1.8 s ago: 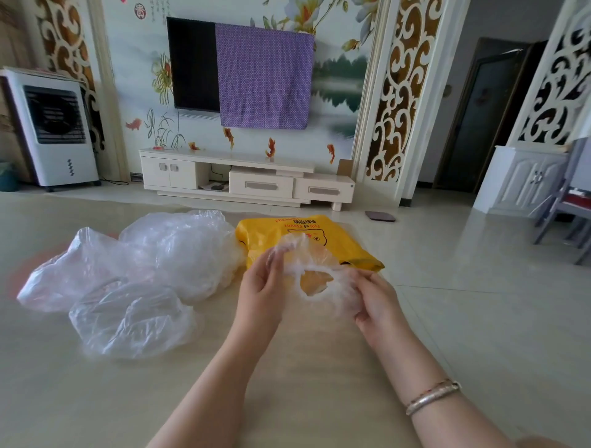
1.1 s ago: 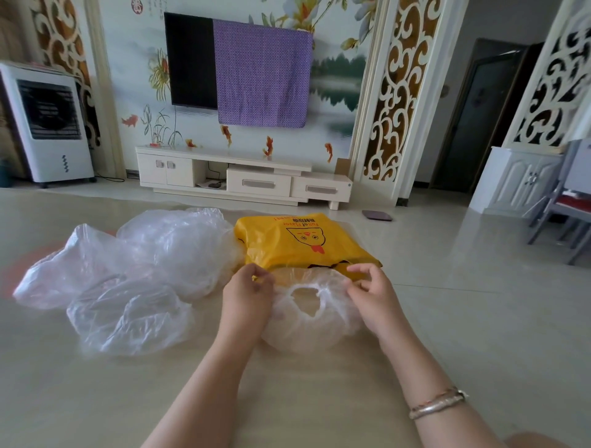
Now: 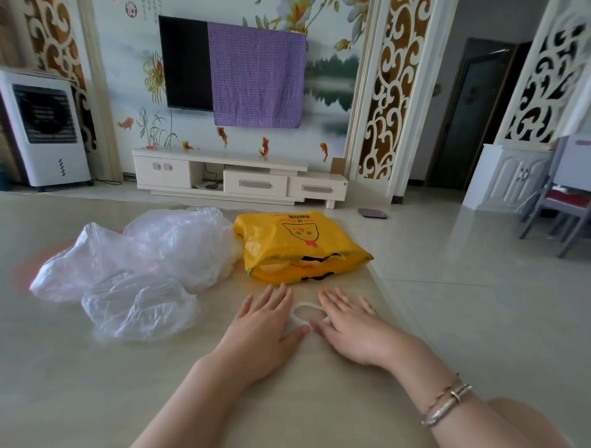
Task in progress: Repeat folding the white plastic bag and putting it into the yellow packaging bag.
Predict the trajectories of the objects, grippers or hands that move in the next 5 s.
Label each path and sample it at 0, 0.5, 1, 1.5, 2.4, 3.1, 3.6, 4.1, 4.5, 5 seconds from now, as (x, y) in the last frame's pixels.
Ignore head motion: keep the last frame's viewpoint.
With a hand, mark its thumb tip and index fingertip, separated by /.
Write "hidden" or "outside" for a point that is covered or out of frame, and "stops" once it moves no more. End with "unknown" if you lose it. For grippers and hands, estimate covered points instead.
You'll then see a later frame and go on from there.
translucent white plastic bag: (306, 316) (311, 322) (319, 332) (308, 319) (299, 314) (312, 359) (301, 321) (304, 329) (306, 316) (304, 312)
left hand: (308, 321)/(293, 280) (309, 339)/(291, 292) (319, 365)/(305, 314) (271, 314)/(280, 324) (248, 301)/(248, 284) (342, 306)/(343, 304) (289, 293)/(279, 277) (288, 319)/(304, 313) (286, 289)/(285, 327) (291, 310)/(284, 329)
right hand: (313, 318)/(319, 287) (321, 332)/(333, 293) (335, 360)/(329, 324) (321, 341)/(328, 318) (336, 298)/(356, 282) (339, 292)/(357, 292) (321, 328)/(318, 287) (323, 349)/(317, 347) (314, 311)/(322, 336) (321, 303)/(314, 299)

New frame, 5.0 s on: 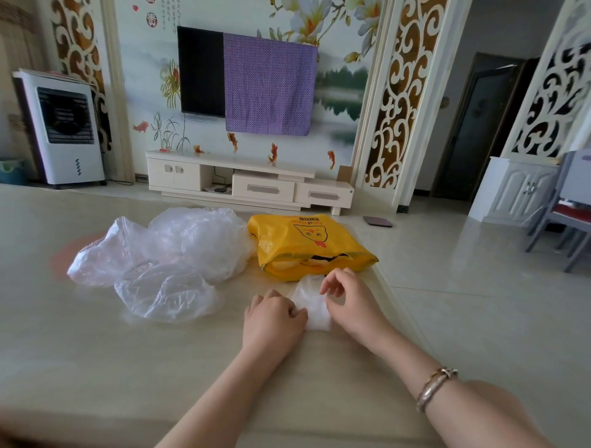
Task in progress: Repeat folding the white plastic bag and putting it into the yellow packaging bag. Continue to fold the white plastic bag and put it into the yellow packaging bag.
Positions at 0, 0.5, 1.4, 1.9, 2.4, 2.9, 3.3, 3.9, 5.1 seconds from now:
translucent white plastic bag: (312, 303) (314, 299) (308, 296) (306, 300) (306, 302) (279, 264) hidden hidden hidden
translucent white plastic bag: (166, 292) (166, 292) (166, 292) (166, 292) (166, 292) (166, 292) (166, 292) (148, 290) (302, 280)
left hand: (300, 301)/(293, 319) (300, 291)/(306, 309) (301, 287)/(290, 282) (294, 281)/(285, 273) (297, 290)/(296, 279) (260, 268)/(265, 254) (256, 276)/(268, 260) (225, 278)/(208, 258) (293, 280)/(294, 280)
right hand: (327, 297)/(322, 292) (316, 326)/(306, 301) (317, 286)/(320, 294) (312, 287)/(318, 275) (312, 290)/(314, 291) (291, 272)/(282, 270) (272, 268)/(272, 266) (284, 293)/(271, 281) (292, 286)/(289, 281)

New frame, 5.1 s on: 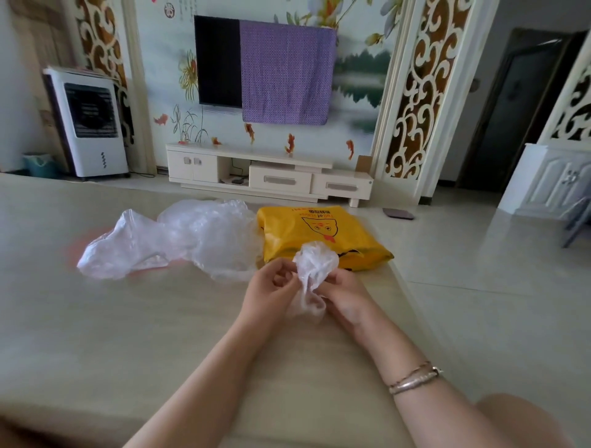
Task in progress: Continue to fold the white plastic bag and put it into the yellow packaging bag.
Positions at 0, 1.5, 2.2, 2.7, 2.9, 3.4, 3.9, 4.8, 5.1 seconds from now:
translucent white plastic bag: (312, 277) (306, 280) (316, 310) (320, 309) (318, 310) (326, 308) (325, 299) (315, 302) (309, 304)
left hand: (302, 276)/(303, 277) (285, 255)/(287, 254) (278, 276)/(290, 258) (324, 313)/(309, 278) (330, 319)/(307, 276) (320, 317)/(314, 306) (298, 315)/(302, 300) (270, 278)/(267, 274) (263, 278)/(258, 274)
right hand: (301, 283)/(299, 277) (333, 271)/(330, 275) (350, 275)/(357, 280) (333, 287)/(316, 279) (328, 305)/(321, 283) (335, 314)/(339, 297) (352, 307)/(346, 304) (346, 285)/(360, 286) (342, 294)/(355, 309)

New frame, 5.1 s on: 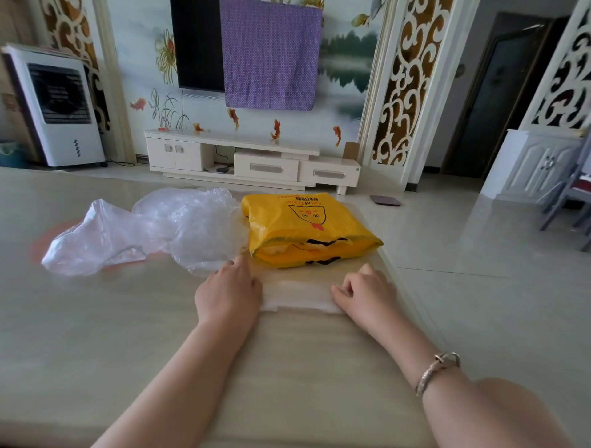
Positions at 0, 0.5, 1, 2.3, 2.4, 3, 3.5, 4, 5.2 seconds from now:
translucent white plastic bag: (297, 296) (316, 298) (294, 280) (294, 282) (293, 281) (293, 281) (291, 289) (292, 287) hidden
left hand: (249, 270)/(243, 266) (295, 245)/(304, 250) (283, 263)/(281, 246) (288, 284)/(282, 268) (283, 285)/(278, 263) (289, 275)/(281, 252) (285, 286)/(286, 283) (280, 278)/(275, 270) (259, 254)/(263, 239)
right hand: (331, 284)/(345, 299) (350, 259)/(349, 266) (340, 263)/(354, 243) (304, 280)/(319, 270) (305, 278)/(315, 268) (301, 297)/(294, 291) (300, 287)/(305, 283) (302, 278)/(309, 270) (261, 256)/(260, 252)

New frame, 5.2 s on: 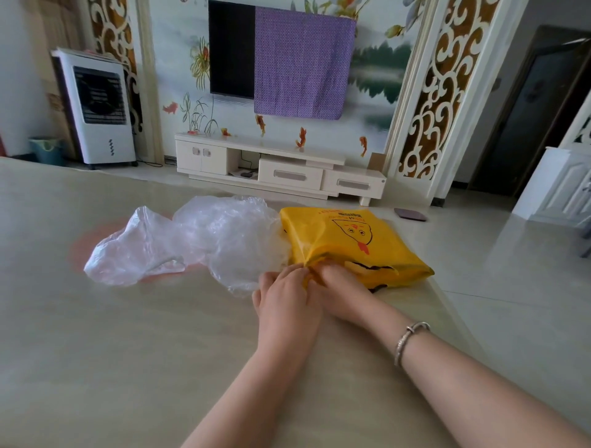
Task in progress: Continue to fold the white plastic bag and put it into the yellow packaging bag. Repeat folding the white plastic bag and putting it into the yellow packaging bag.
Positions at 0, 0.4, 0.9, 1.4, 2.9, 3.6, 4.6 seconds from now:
translucent white plastic bag: (247, 261) (247, 261) (258, 272) (271, 292) (354, 305) (336, 302) (344, 332)
left hand: (306, 276)/(308, 258) (289, 273)/(305, 271) (265, 287)/(272, 290) (277, 293)/(272, 295) (308, 251)/(309, 259) (309, 268)/(314, 261) (285, 309)/(273, 281)
right hand: (303, 276)/(300, 270) (306, 283)/(304, 268) (334, 303)/(324, 298) (344, 301)/(334, 311) (382, 263)/(385, 268) (361, 284)/(358, 303) (379, 298)/(390, 297)

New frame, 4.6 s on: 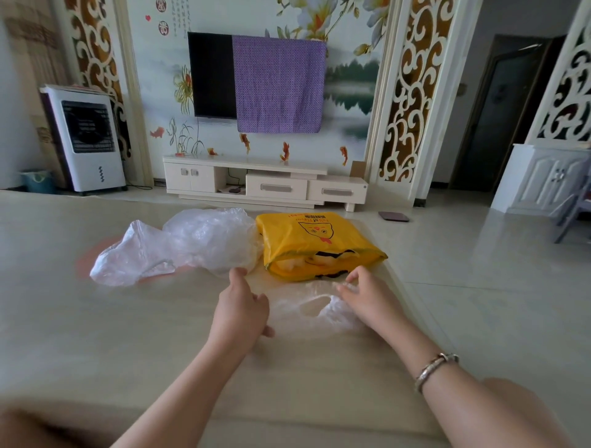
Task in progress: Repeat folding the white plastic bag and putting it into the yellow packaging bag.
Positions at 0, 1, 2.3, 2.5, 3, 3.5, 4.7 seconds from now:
translucent white plastic bag: (312, 312) (317, 319) (309, 312) (310, 311) (303, 312) (331, 305) (317, 310)
left hand: (256, 291)/(247, 271) (303, 316)/(299, 279) (281, 287)/(266, 307) (284, 289)/(270, 300) (266, 279)/(261, 283) (325, 275)/(320, 271) (306, 299)/(303, 276)
right hand: (337, 279)/(347, 279) (328, 346)/(325, 286) (334, 286)/(342, 303) (334, 289)/(344, 298) (337, 289)/(349, 287) (329, 275)/(347, 291) (337, 330)/(325, 320)

